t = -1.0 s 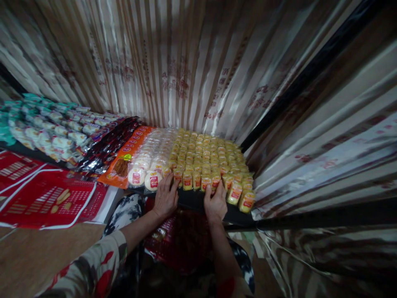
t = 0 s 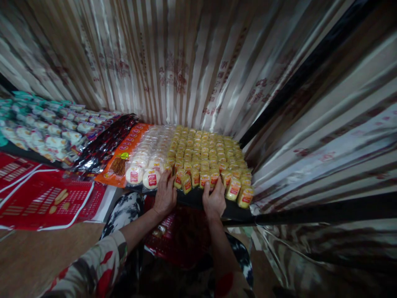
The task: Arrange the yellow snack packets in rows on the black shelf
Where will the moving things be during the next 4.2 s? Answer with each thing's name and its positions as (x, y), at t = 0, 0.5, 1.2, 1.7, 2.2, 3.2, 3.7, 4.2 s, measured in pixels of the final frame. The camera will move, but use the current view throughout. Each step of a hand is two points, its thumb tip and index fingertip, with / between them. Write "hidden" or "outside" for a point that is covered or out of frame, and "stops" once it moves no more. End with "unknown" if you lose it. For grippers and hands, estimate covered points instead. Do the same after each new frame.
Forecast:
left hand: (174, 188)/(176, 177) (179, 184)/(178, 171) (174, 181)/(176, 177) (167, 179)/(167, 168) (173, 184)/(174, 175) (185, 185)/(187, 182) stops

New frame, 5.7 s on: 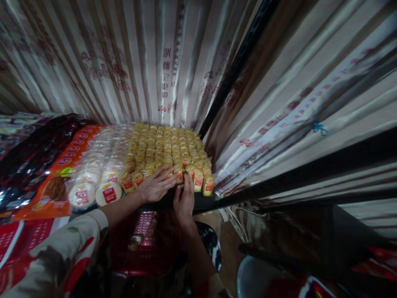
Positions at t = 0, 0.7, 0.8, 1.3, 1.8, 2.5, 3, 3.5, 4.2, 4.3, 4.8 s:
yellow snack packet with red label: (198, 180) (200, 166) (199, 166) hidden hidden hidden (192, 182) (195, 180) (198, 173) (198, 173) (198, 168)
right hand: (181, 186)/(184, 174) (190, 170)/(194, 163) (189, 169)/(195, 161) (186, 168)/(189, 160) (187, 164)/(190, 162) (191, 175)/(192, 170) (188, 187)/(198, 180) (192, 185)/(200, 179) (196, 180)/(200, 173) (197, 182)/(201, 174) (195, 179)/(196, 168)

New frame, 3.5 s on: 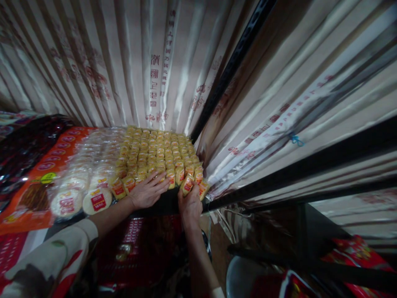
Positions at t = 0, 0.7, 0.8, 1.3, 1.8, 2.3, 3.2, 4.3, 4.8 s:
yellow snack packet with red label: (187, 185) (190, 178) (189, 178) (190, 173) (187, 175) stops
left hand: (160, 195)/(170, 186) (162, 195)/(171, 186) (161, 195)/(171, 186) (161, 195)/(171, 186) (161, 195)/(170, 186) (161, 195)/(170, 186) (161, 195)/(171, 186) (163, 198)/(171, 192) (160, 205)/(168, 199)
right hand: (184, 189)/(192, 183) (188, 184)/(191, 177) (189, 186)/(192, 178) (187, 183)/(188, 172) (180, 178)/(181, 171) (178, 176)/(179, 166) (182, 172)/(182, 162) (183, 184)/(179, 174) (172, 192)/(167, 183)

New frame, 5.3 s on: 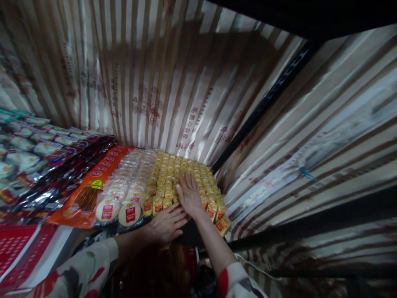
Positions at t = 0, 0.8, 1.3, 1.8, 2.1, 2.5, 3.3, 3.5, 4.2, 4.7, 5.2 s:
yellow snack packet with red label: (223, 225) (223, 225) (223, 225) (223, 225) (223, 225) (223, 225) (223, 225) (222, 228) (218, 221) stops
left hand: (182, 235)/(190, 221) (183, 230)/(191, 221) (182, 229)/(190, 222) (182, 230)/(192, 219) (182, 228)/(194, 218) (181, 229)/(193, 220) (184, 236)/(196, 227) (192, 231)/(201, 224) (212, 215)/(219, 211) (215, 220)/(221, 216) (219, 216)/(219, 215)
right hand: (178, 186)/(180, 175) (163, 180)/(166, 171) (155, 175)/(157, 168) (165, 170)/(169, 163) (176, 171)/(182, 165) (202, 187)/(202, 178) (218, 260)/(216, 244) (216, 250)/(215, 234) (217, 237)/(214, 227) (219, 238)/(213, 229) (214, 243)/(219, 226)

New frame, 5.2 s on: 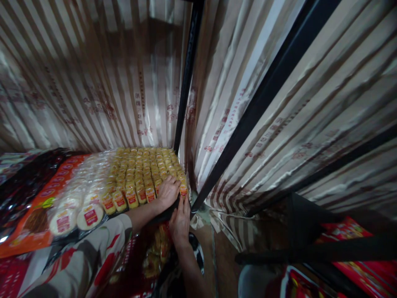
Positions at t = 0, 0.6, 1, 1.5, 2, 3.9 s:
left hand: (179, 186)/(180, 186) (171, 186)/(174, 180) (172, 185)/(174, 182) (173, 181)/(173, 182) (172, 181)/(174, 179) (128, 265)/(127, 263)
right hand: (178, 209)/(181, 195) (179, 208)/(183, 192) (176, 208)/(177, 193) (173, 205)/(174, 190) (174, 204)/(172, 192) (127, 249)/(130, 248)

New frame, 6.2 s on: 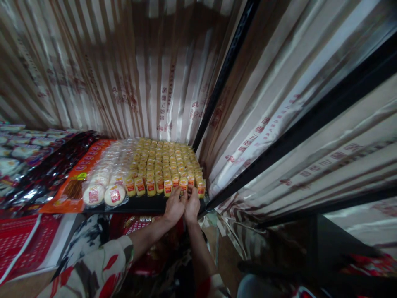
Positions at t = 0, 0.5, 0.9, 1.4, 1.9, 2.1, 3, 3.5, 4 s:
yellow snack packet with red label: (184, 185) (177, 190) (137, 196) (135, 188) (129, 189) (129, 189) (138, 193) (140, 189) (141, 194)
left hand: (182, 196)/(183, 189) (175, 206)/(178, 196) (134, 215)/(136, 202) (132, 202)/(133, 192) (126, 205)/(129, 195) (125, 204)/(126, 193) (128, 189)/(129, 181) (130, 192)/(134, 184) (130, 193)/(133, 184)
right hand: (186, 191)/(186, 187) (179, 197)/(182, 192) (142, 203)/(143, 196) (138, 195)/(139, 186) (134, 195)/(134, 188) (133, 195)/(134, 188) (140, 199)/(144, 190) (141, 196)/(145, 189) (144, 200)/(147, 193)

